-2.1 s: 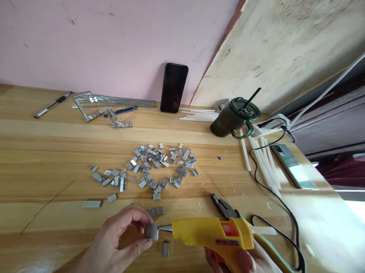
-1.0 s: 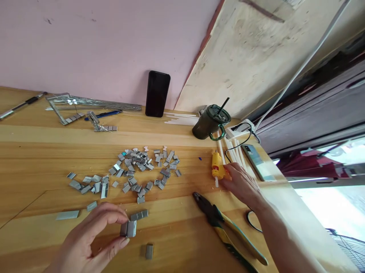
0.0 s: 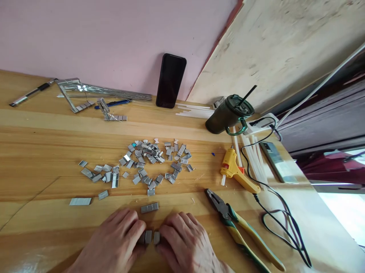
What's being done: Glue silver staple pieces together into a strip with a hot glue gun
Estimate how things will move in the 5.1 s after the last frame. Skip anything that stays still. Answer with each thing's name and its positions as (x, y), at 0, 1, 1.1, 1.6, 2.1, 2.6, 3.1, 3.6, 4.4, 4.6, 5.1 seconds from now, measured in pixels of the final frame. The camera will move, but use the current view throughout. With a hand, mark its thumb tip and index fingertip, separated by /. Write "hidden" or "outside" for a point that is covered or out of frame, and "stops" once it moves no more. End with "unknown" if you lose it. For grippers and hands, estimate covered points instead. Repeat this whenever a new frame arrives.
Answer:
left hand: (129, 237)/(141, 235) (131, 238)/(140, 241) (131, 237)/(139, 242) (131, 234)/(139, 242) (132, 231)/(141, 241) stops

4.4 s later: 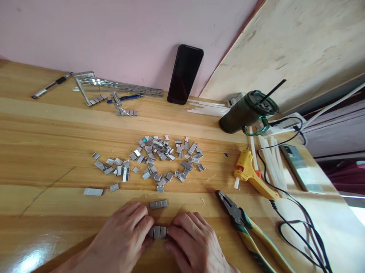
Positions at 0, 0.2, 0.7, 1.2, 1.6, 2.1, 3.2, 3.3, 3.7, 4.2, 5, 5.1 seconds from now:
short glued staple strip: (155, 232) (155, 232) (154, 233) (155, 232) (154, 232) (154, 231) (156, 223) (157, 221) stops
small silver staple piece: (163, 232) (163, 232) (163, 232) (163, 232) (163, 231) (163, 231) (166, 223) (166, 221) stops
left hand: (139, 227)/(149, 233) (138, 229)/(148, 232) (140, 227)/(149, 232) (138, 228)/(148, 233) (139, 229)/(149, 232) (139, 228)/(148, 231) (146, 216)/(155, 223) (146, 216)/(155, 221) (147, 217)/(153, 220) (147, 214)/(153, 219) (146, 215)/(157, 215) (146, 215)/(156, 217)
right hand: (170, 234)/(168, 239) (170, 235)/(168, 238) (169, 234)/(168, 240) (171, 235)/(168, 241) (173, 234)/(167, 229) (169, 233)/(164, 232) (173, 225)/(167, 222) (173, 224)/(167, 221) (173, 219)/(166, 217) (173, 219)/(166, 218) (170, 222)/(166, 217) (171, 221)/(166, 218)

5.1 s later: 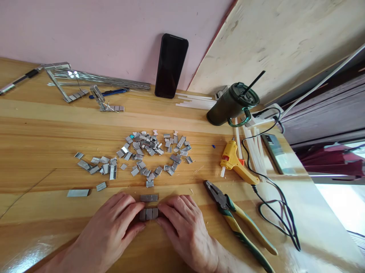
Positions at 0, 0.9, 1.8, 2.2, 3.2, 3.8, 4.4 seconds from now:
small silver staple piece: hidden hidden hidden hidden hidden (191, 146) (189, 183)
long silver staple piece: (181, 142) (181, 142) (181, 142) (181, 142) (183, 128) (177, 131) (177, 131)
left hand: (136, 210)/(146, 211) (136, 207)/(144, 214) (140, 211)/(139, 214) (136, 214)/(132, 219) (135, 211)/(133, 212) stops
right hand: (161, 214)/(156, 212) (161, 212)/(155, 215) (165, 214)/(162, 219) (184, 163)/(180, 164) (185, 134)/(188, 132) (196, 148)/(188, 147) (186, 190)/(189, 182)

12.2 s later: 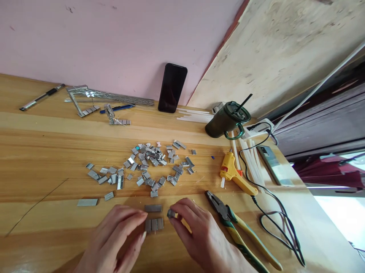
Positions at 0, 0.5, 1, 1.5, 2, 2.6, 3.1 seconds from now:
small silver staple piece: (172, 215) (168, 205) (165, 207) (165, 208) (170, 207) (172, 209) (171, 230)
left hand: (138, 229)/(147, 217) (143, 207)/(146, 201) (143, 205)/(147, 207) (143, 206)/(147, 207) (142, 206)/(147, 206) (143, 206)/(147, 206) (152, 233)/(158, 227)
right hand: (174, 214)/(167, 216) (175, 209)/(168, 208) (170, 210)/(165, 210) (169, 210)/(164, 210) (176, 206)/(171, 212) (177, 209)/(171, 208) (174, 238)/(170, 232)

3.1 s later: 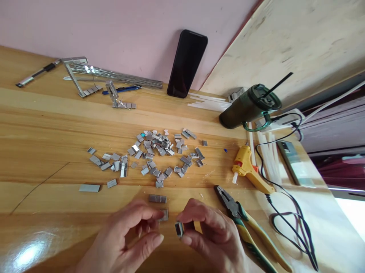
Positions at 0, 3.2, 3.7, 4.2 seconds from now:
small silver staple piece: (180, 229) (165, 248) (170, 245) (180, 223)
right hand: (183, 238)/(178, 230) (168, 257)/(164, 241) (170, 253)/(172, 248) (180, 224)/(178, 222)

